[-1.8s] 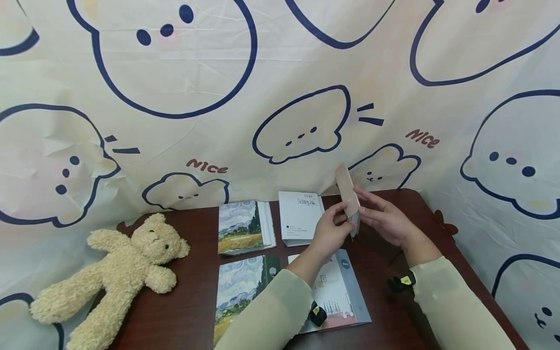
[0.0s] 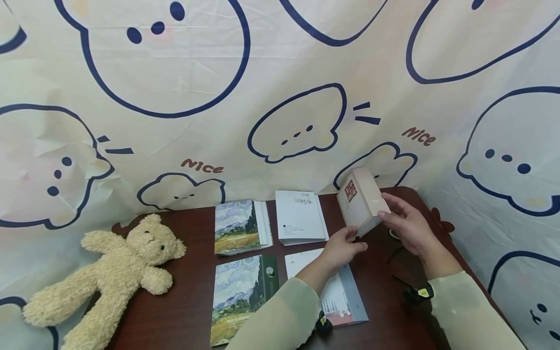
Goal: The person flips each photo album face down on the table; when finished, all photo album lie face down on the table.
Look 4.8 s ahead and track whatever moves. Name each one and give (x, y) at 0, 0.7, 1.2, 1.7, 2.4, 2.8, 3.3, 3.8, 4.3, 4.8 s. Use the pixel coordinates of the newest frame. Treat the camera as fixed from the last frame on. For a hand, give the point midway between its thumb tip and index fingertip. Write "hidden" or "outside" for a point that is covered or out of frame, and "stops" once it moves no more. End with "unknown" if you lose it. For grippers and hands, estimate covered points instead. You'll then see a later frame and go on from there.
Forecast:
beige photo album with red square emblem: (361, 201) (368, 205) (365, 207) (360, 209) stops
left hand: (358, 236) (363, 242) (359, 240) (355, 238) (354, 237) (354, 237) (343, 233) (330, 227) (312, 220) (297, 216)
right hand: (374, 202) (389, 206) (387, 210) (383, 214) (383, 217) (383, 220) (378, 216) (359, 213) (331, 215) (311, 218)

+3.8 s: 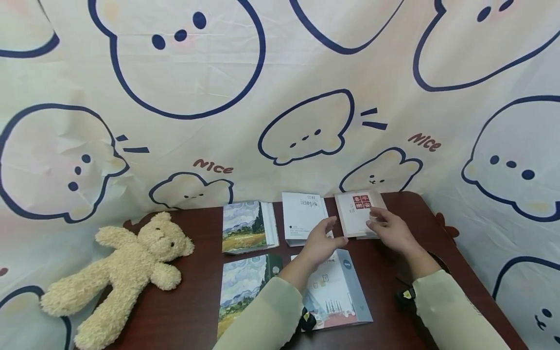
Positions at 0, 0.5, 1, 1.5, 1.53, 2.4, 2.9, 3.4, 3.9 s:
left hand: (336, 228) (318, 221) (303, 217) (290, 220) (290, 220) (283, 226) stops
right hand: (364, 215) (337, 217) (317, 220) (305, 223) (305, 223) (300, 227) (298, 227) stops

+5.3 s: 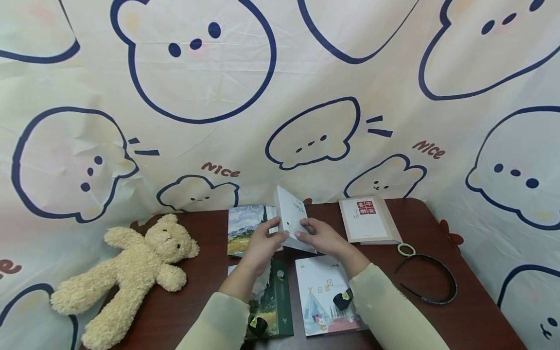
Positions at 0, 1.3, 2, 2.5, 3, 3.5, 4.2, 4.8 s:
white photo album with small black text: (295, 220) (281, 217) (292, 216) (298, 216) (304, 217) (309, 219) stops
left hand: (279, 224) (277, 218) (285, 220) (292, 225) (297, 232) (299, 236) stops
right hand: (292, 227) (281, 225) (293, 213) (299, 214) (309, 215) (318, 216) (325, 221) (328, 225)

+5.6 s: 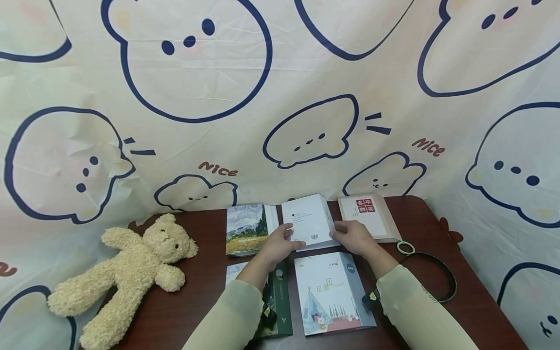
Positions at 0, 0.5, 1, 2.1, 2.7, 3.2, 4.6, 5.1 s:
left hand: (294, 234) (292, 235) (281, 232) (250, 231) (233, 234) (228, 237) (220, 239) (216, 238)
right hand: (328, 228) (326, 225) (318, 217) (287, 223) (273, 229) (262, 235) (251, 242) (248, 242)

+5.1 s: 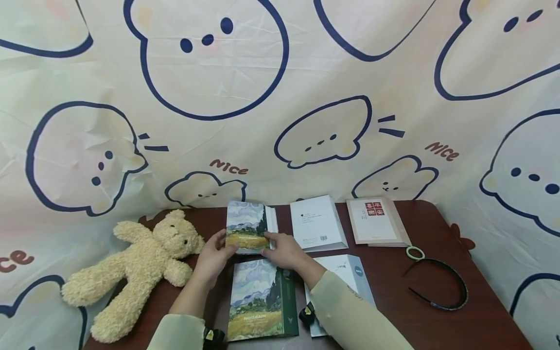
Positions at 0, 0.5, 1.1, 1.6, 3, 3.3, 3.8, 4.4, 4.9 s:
landscape painting photo album with green spine: (249, 227) (247, 224) (246, 223) (244, 221) (247, 218) (249, 217) (254, 216) (263, 214) (269, 215)
left hand: (225, 236) (223, 233) (226, 229) (228, 225) (232, 220) (235, 222) (241, 224) (253, 226) (262, 227)
right hand: (256, 241) (254, 241) (250, 241) (248, 240) (247, 234) (248, 230) (254, 220) (263, 214) (273, 213)

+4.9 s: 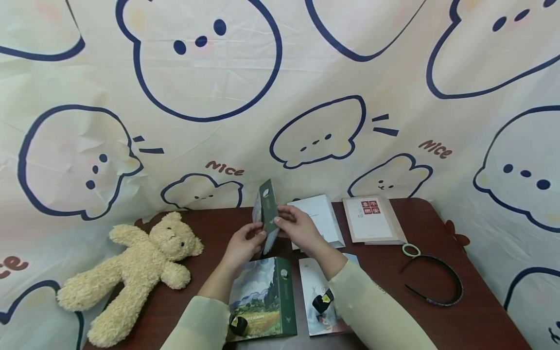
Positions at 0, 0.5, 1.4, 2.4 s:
landscape painting photo album with green spine: (266, 216) (269, 217) (264, 222) (256, 227)
left hand: (259, 228) (261, 230) (253, 235) (242, 239)
right hand: (270, 213) (276, 215) (279, 224) (273, 234)

